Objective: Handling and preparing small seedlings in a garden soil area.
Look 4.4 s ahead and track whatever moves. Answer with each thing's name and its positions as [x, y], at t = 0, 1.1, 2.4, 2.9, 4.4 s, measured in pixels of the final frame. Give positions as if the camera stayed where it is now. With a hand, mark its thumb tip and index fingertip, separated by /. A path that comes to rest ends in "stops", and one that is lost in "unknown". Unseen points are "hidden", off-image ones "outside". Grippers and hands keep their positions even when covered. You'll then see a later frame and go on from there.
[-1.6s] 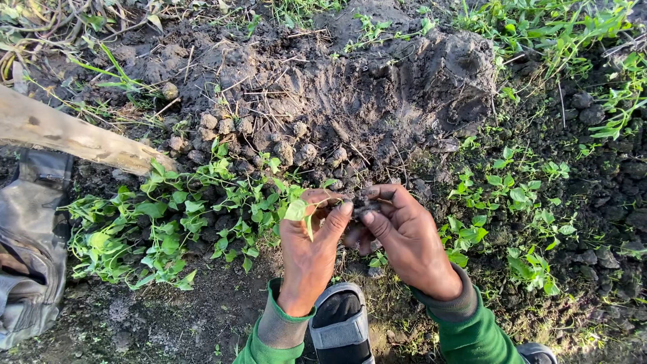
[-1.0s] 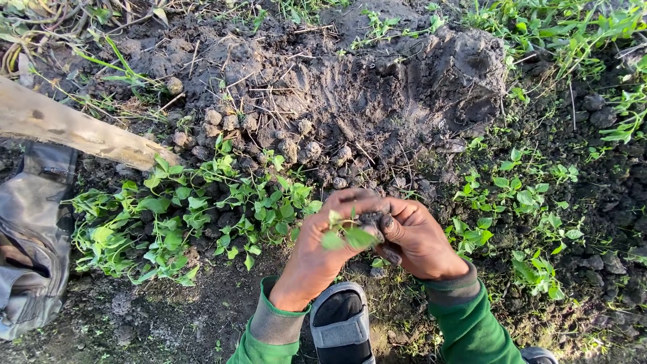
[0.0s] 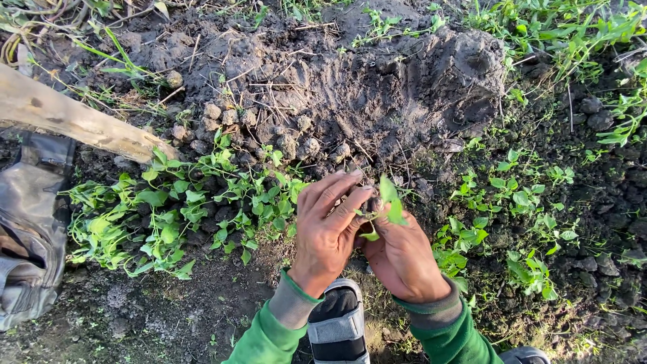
small leafy seedling with mud root ball: [384, 205] [360, 202] [303, 194] [301, 193] hidden
left hand: [370, 213]/[369, 188] [377, 243]/[369, 211] [310, 245]/[296, 218] [325, 254]/[325, 231] [455, 278]/[458, 262]
right hand: [380, 204]/[367, 195] [393, 214]/[379, 208] [312, 200]/[309, 190] [328, 205]/[322, 176] [470, 276]/[481, 266]

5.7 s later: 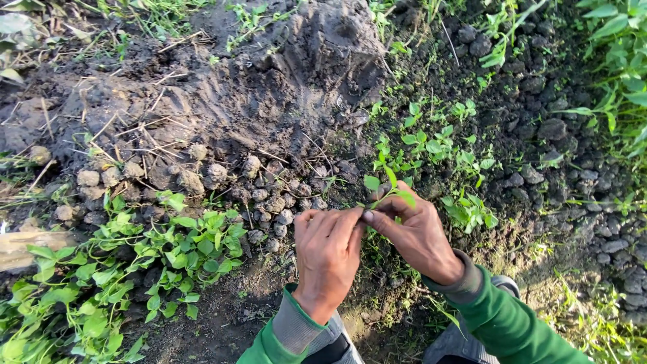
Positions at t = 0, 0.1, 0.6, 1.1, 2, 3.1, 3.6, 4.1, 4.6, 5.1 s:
small seedling with pointed green leaves: [387, 192] [375, 195] [235, 183] [148, 171] [120, 198] [118, 187] [167, 186] [209, 190] [197, 214] [222, 194]
lump of dark wet mud: hidden hidden hidden hidden [235, 110] [214, 136] [248, 184] [269, 196] [266, 204] [254, 210]
left hand: [362, 224]/[360, 209] [344, 221]/[343, 205] [248, 216]/[249, 207] [181, 198]/[180, 190] [158, 222]/[157, 213] [154, 215]/[156, 204] [202, 215]/[200, 205] [233, 217]/[228, 209] [242, 216]/[240, 208] [254, 225]/[236, 204]
right hand: [368, 217]/[371, 216] [353, 222]/[354, 206] [338, 103]/[351, 62] [271, 128]/[258, 100] [233, 120]/[243, 116] [225, 133]/[205, 118] [257, 195]/[243, 165] [272, 197]/[260, 188] [285, 210]/[260, 188] [278, 218]/[263, 194]

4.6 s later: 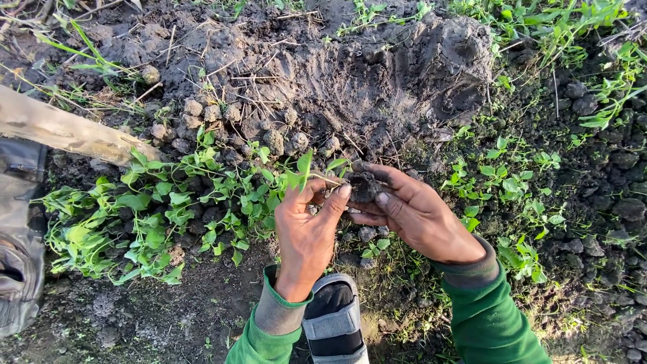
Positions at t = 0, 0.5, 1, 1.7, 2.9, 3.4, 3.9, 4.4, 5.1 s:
small seedling with pointed green leaves: [307, 175] [332, 165] [358, 157] [337, 166] [346, 259] [187, 309] [195, 263] [195, 248] [195, 248]
lump of dark wet mud: [363, 188] [354, 189] [360, 195] [361, 198] [350, 219] [189, 282] hidden hidden hidden
left hand: [346, 191]/[343, 183] [361, 203]/[348, 178] [354, 210]/[340, 160] [360, 221]/[358, 176] [339, 238]/[339, 211] [201, 282]/[183, 279] [201, 256]/[184, 255] [201, 291]/[180, 278] [368, 230]/[363, 198]
right hand: [381, 199]/[360, 171] [366, 204]/[358, 177] [382, 187]/[372, 165] [382, 197]/[366, 193] [369, 218]/[351, 202] [302, 231]/[289, 206] [303, 231]/[289, 216] [368, 189]/[352, 175] [458, 189]/[445, 176]

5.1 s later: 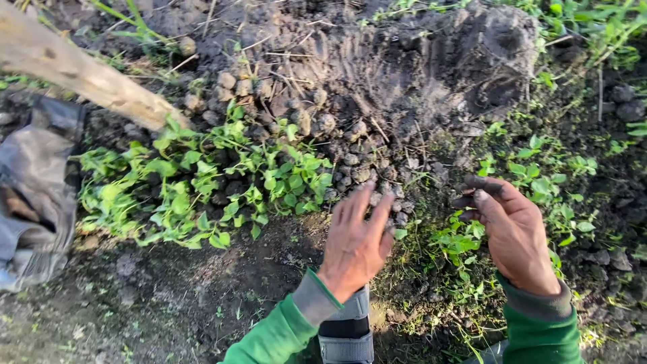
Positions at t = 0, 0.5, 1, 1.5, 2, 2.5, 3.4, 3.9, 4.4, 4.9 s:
small three-leaf green seedling: hidden hidden hidden hidden hidden hidden hidden [529, 177] [541, 166] [505, 161]
left hand: [389, 229]/[387, 196] [431, 218]/[435, 207] [476, 222]/[482, 202] [478, 236]/[481, 223] [482, 213]/[482, 207] [486, 204]/[496, 196] [478, 198]/[478, 185] [517, 190]/[517, 176] [540, 195]/[532, 187] [523, 169]/[517, 163]
right hand: [487, 193]/[473, 179] [581, 213]/[580, 196] [518, 251]/[513, 236] [530, 239]/[522, 214] [530, 233]/[520, 216] [557, 204]/[553, 199] [526, 197]/[541, 196] [538, 194]/[544, 194] [610, 338]/[633, 336] [607, 321]/outside

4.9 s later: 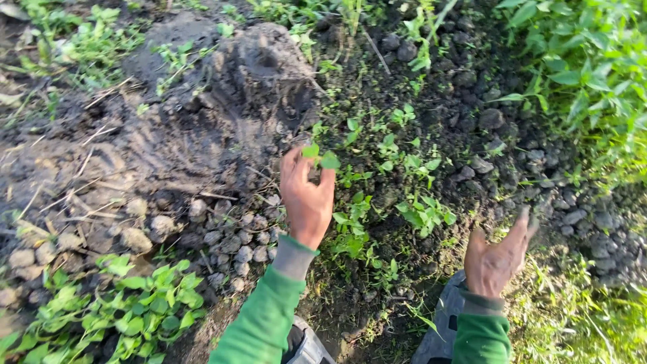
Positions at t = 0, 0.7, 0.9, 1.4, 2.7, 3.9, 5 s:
small three-leaf green seedling: [319, 159] [174, 256] [167, 264] [173, 256] [156, 284] [176, 271] [174, 264]
lump of dark wet mud: hidden hidden hidden hidden [213, 245] [198, 264] [198, 270]
left hand: [331, 162]/[324, 158] [187, 247]/[179, 250] [177, 253]/[170, 254] [181, 248]/[171, 251] [172, 280]/[182, 265] [194, 288]/[184, 263] [181, 296]/[180, 257]
right hand: [486, 230]/[527, 209] [260, 126]/[243, 115] [245, 125]/[222, 98] [228, 119]/[213, 98] [222, 257]/[204, 232] [216, 265]/[203, 255] [207, 279]/[202, 259]

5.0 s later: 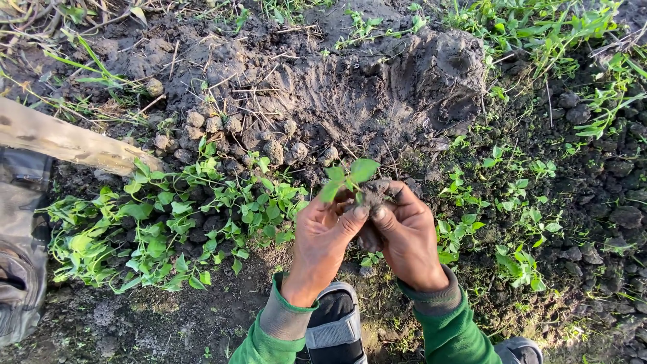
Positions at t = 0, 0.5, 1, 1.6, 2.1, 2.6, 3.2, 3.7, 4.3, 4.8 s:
small three-leaf green seedling: [351, 182] [344, 192] [352, 207] [279, 272] [184, 295] [187, 276] [188, 268] hidden hidden hidden
lump of dark wet mud: [373, 196] [359, 206] [345, 222] [246, 265] [191, 289] hidden hidden hidden hidden hidden
left hand: [361, 208]/[361, 178] [359, 214]/[351, 181] [348, 234]/[339, 195] [292, 281]/[268, 258] [203, 288]/[192, 286] [197, 271]/[184, 270] [198, 277]/[164, 291] [334, 249]/[313, 231] [435, 236]/[443, 226] [428, 225]/[437, 201]
right hand: [379, 207]/[369, 190] [378, 208]/[355, 195] [362, 212]/[345, 194] [298, 260]/[279, 258] [267, 271]/[257, 258] [281, 262]/[270, 253] [298, 247]/[286, 239] [477, 172]/[475, 165] [477, 257]/[480, 250] [499, 258]/[499, 255]

